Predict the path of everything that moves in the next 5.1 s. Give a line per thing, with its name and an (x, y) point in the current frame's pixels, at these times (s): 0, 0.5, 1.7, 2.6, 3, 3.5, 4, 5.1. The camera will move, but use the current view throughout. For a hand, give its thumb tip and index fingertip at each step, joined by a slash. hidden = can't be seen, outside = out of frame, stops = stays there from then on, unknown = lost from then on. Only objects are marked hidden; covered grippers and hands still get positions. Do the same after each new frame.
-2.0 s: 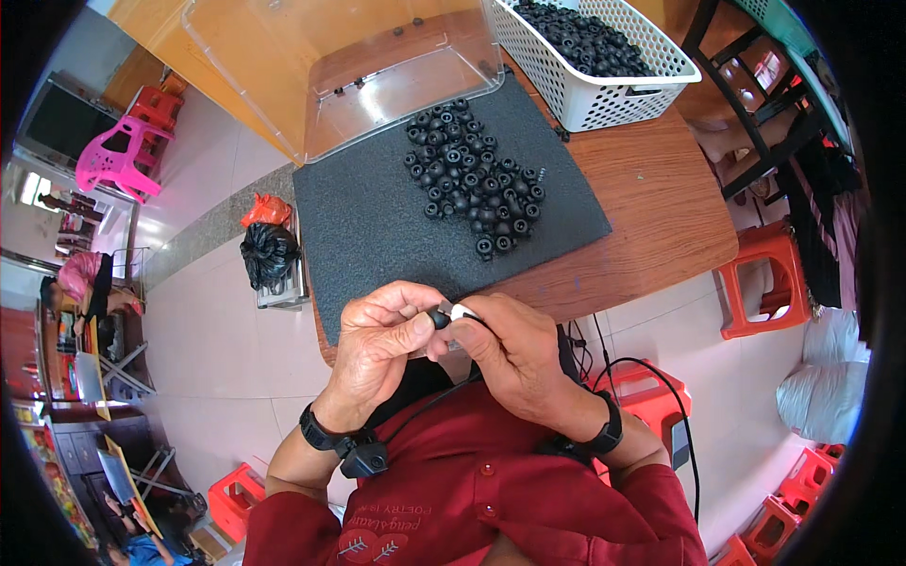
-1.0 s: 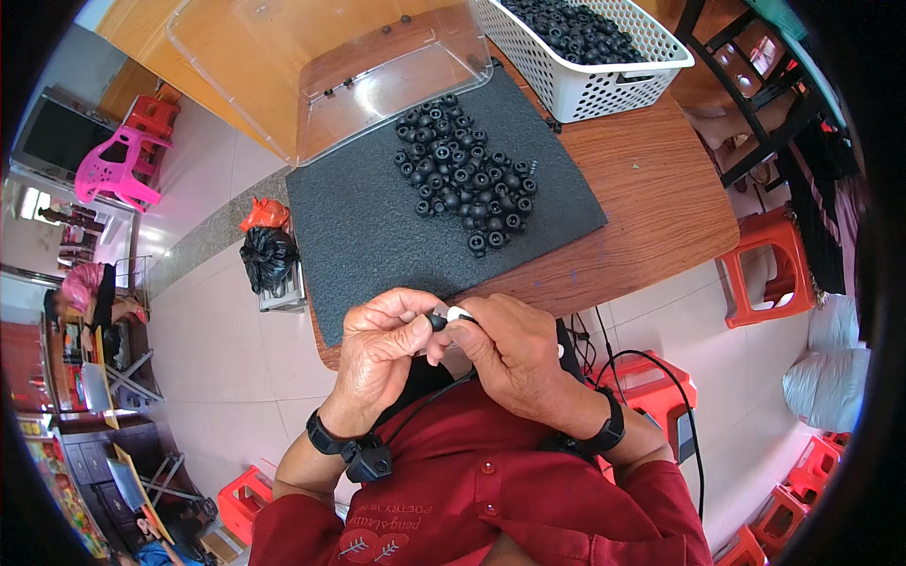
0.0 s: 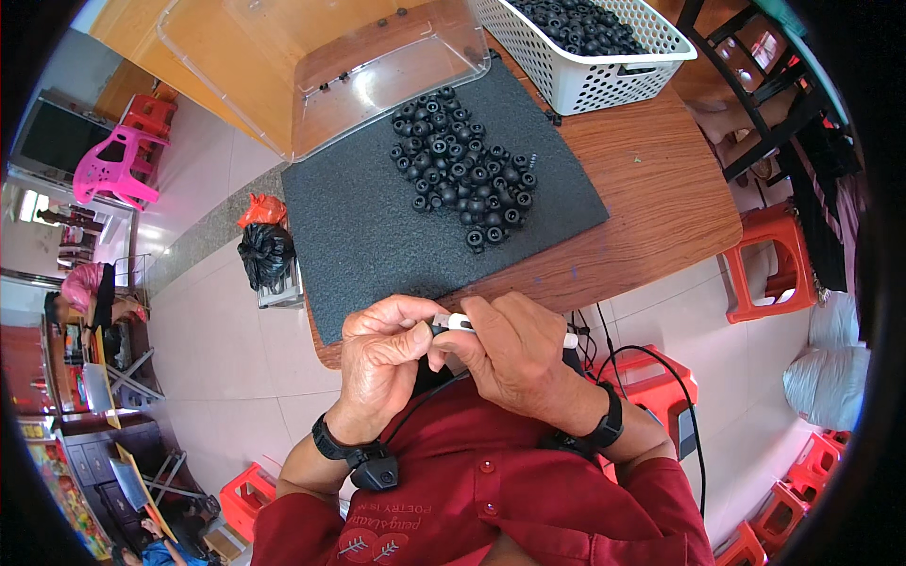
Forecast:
white and black utility knife: (464, 324) (475, 314) (483, 318) (485, 316) (486, 316) (468, 309) stops
left hand: (419, 335)/(432, 315) (419, 333)/(433, 311) (433, 335)/(440, 313) (437, 337)/(447, 316) (418, 322)/(440, 310) (414, 320)/(434, 307) (413, 314)/(433, 304) (421, 325)/(429, 306)
right hand: (442, 342)/(471, 328) (450, 337)/(470, 330) (450, 336)/(455, 329) stops

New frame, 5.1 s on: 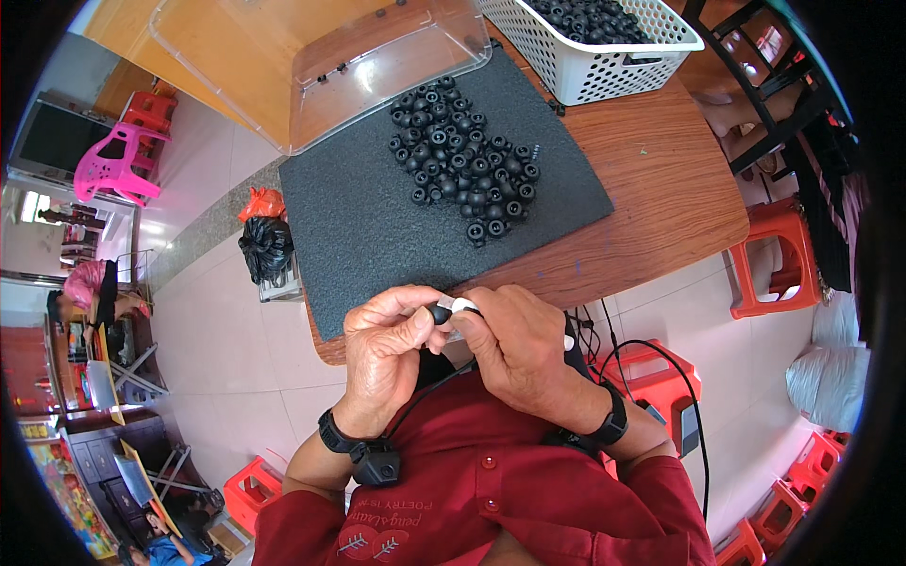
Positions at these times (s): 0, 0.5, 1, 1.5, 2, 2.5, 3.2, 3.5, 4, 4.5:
white and black utility knife: (467, 307) (475, 314) (479, 318) (474, 319) (454, 312) (450, 319) (476, 315) stops
small black plastic ball part: (439, 314) (442, 317) (443, 322) (437, 315) (429, 315) (428, 311) (436, 320) (437, 320) (433, 315) (473, 77)
left hand: (421, 321)/(429, 301) (427, 328)/(434, 306) (430, 334)/(441, 312) (418, 323)/(431, 305) (412, 319)/(424, 304) (410, 313)/(428, 303) (420, 325)/(434, 307) (422, 327)/(436, 309) (415, 319)/(429, 303) (456, 66)/(467, 74)
right hand: (454, 326)/(468, 315) (446, 335)/(458, 329) (453, 335)/(453, 332) (452, 331)/(451, 331) (450, 330)/(442, 320) (443, 334)/(450, 332) (448, 331)/(453, 323) (451, 330)/(455, 323) (455, 327)/(456, 316) (454, 326)/(457, 312)

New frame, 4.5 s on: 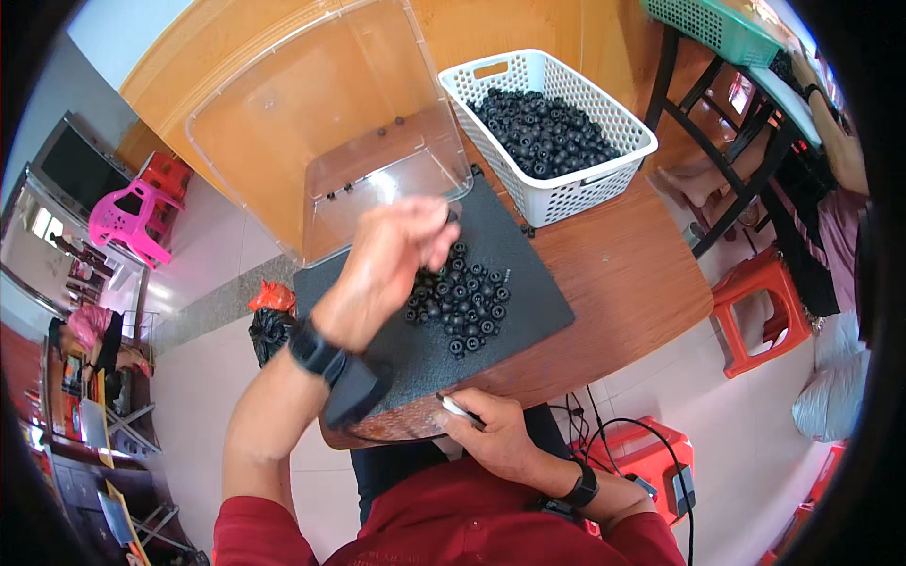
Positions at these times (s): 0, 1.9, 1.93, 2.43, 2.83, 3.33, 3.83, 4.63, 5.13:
white and black utility knife: (460, 412) (464, 410) (464, 410) (465, 407) (457, 405) (451, 404) (450, 407) (438, 408) (442, 409)
small black plastic ball part: hidden (378, 290) (378, 291) (385, 314) (400, 385) (418, 417) stops
left hand: (435, 210)/(446, 212) (374, 306)/(376, 286) (374, 307)/(376, 287) (382, 327)/(382, 307) (400, 396)/(397, 372) (421, 432)/(418, 408) (407, 425)/(409, 404) stops
right hand: (438, 421)/(441, 411) (442, 422)/(444, 412) (442, 421)/(444, 411) (443, 419)/(446, 411) (440, 423)/(442, 414) (424, 420)/(431, 418) (430, 423)/(432, 417) (427, 422)/(437, 418) (418, 428)/(442, 404)

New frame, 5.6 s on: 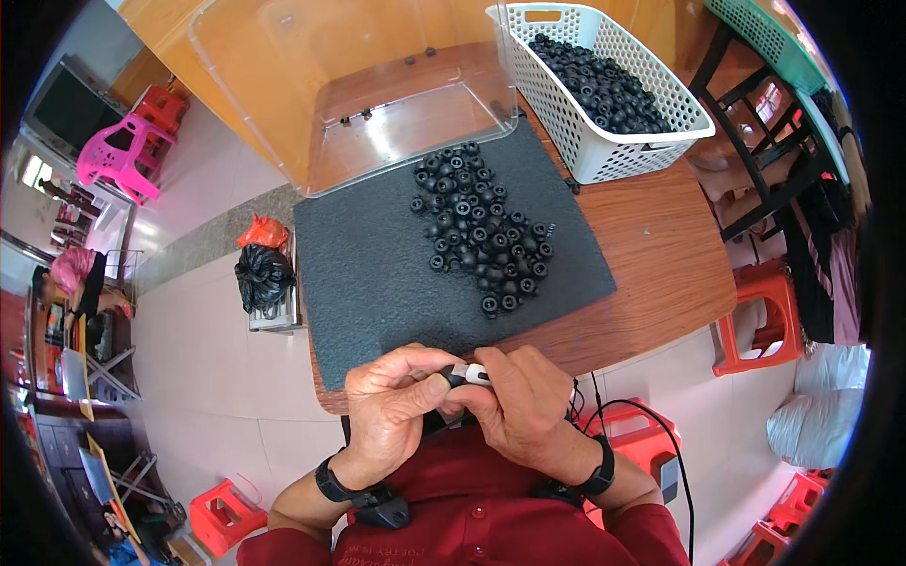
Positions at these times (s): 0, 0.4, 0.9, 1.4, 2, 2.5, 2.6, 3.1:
white and black utility knife: (478, 375) (487, 378) (522, 346) (486, 369) (492, 375) (490, 370) (492, 370) (523, 362)
small black plastic ball part: (452, 375) (462, 376) (451, 360) (452, 371) (452, 381) (452, 381) (452, 377) (508, 184)
left hand: (439, 387)/(444, 365) (449, 385)/(458, 365) (439, 367)/(450, 350) (432, 375)/(450, 359) (434, 384)/(453, 367) (432, 380)/(454, 369) (432, 376)/(453, 367) (492, 173)/(505, 184)
right hand: (447, 396)/(478, 359) (458, 396)/(490, 368) (500, 365)/(514, 342) (469, 387)/(484, 365) (461, 389)/(466, 380) (465, 387)/(467, 374) (469, 386)/(473, 371) (500, 374)/(497, 362)

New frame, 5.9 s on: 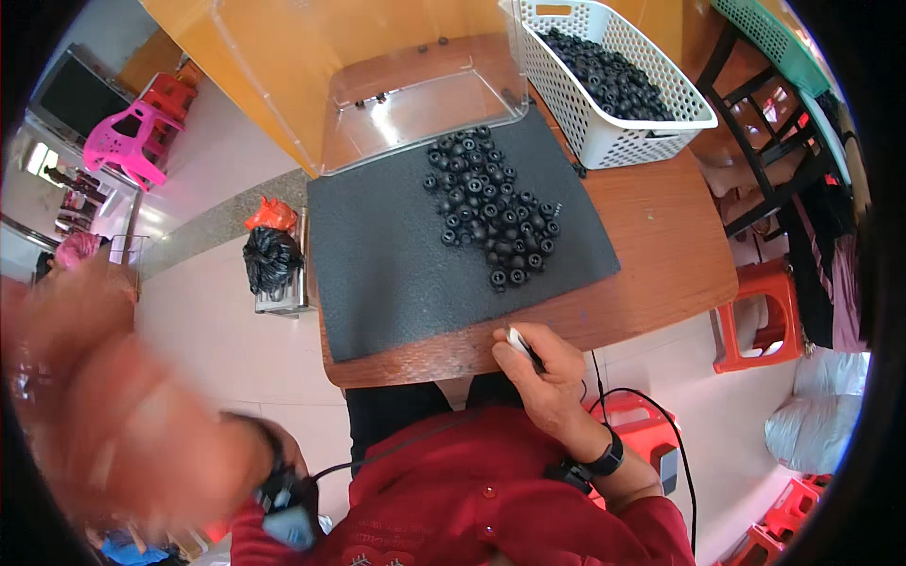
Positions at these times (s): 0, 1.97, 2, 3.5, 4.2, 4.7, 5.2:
white and black utility knife: (522, 347) (509, 336) (508, 336) (493, 337) (492, 347) (486, 353) (503, 340)
small black plastic ball part: hidden (447, 324) (450, 328) (462, 337) stops
left hand: (153, 295)/(143, 192) (437, 336)/(440, 314) (443, 342)/(444, 317) (451, 350)/(458, 326) (454, 355)/(460, 335) (454, 355)/(463, 341) (448, 344)/(467, 333)
right hand: (499, 352)/(508, 340) (481, 352)/(484, 340) (479, 352)/(483, 340) (480, 352)/(482, 352) (467, 366)/(494, 338) (464, 372)/(491, 351) (484, 361)/(501, 336)

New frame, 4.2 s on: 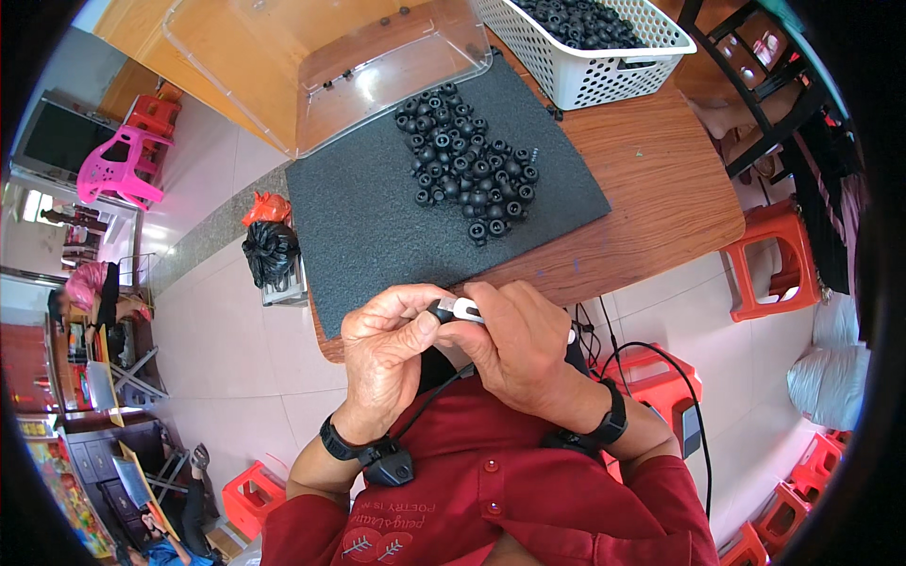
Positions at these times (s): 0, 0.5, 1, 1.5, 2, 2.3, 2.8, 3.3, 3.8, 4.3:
white and black utility knife: (469, 310) (465, 317) (480, 301) (475, 308) (469, 323) (491, 309) (497, 313) (491, 316) (491, 312) (494, 307)
small black plastic ball part: (440, 310) (440, 313) (440, 305) (442, 311) (445, 315) (448, 314) (453, 311) outside hidden hidden
small black plastic ball part: (423, 197) (423, 197) (423, 197) (423, 197) (423, 197) (423, 197) (423, 197) (423, 197) (423, 197) (415, 218)
left hand: (428, 324)/(434, 301) (429, 323)/(440, 307) (420, 313)/(443, 298) (422, 315)/(441, 299) (425, 315)/(444, 303) (432, 318)/(447, 303) (436, 311)/(452, 304) outside/(482, 2) (392, 183)/(392, 173) (414, 235)/(413, 215)
right hand: (444, 334)/(470, 300) (443, 340)/(470, 314) (461, 326)/(477, 297) (445, 334)/(478, 310) (446, 344)/(479, 328) (453, 334)/(474, 322) (467, 327)/(468, 322) (464, 329)/(467, 319) (464, 326)/(471, 321) (467, 326)/(466, 311)

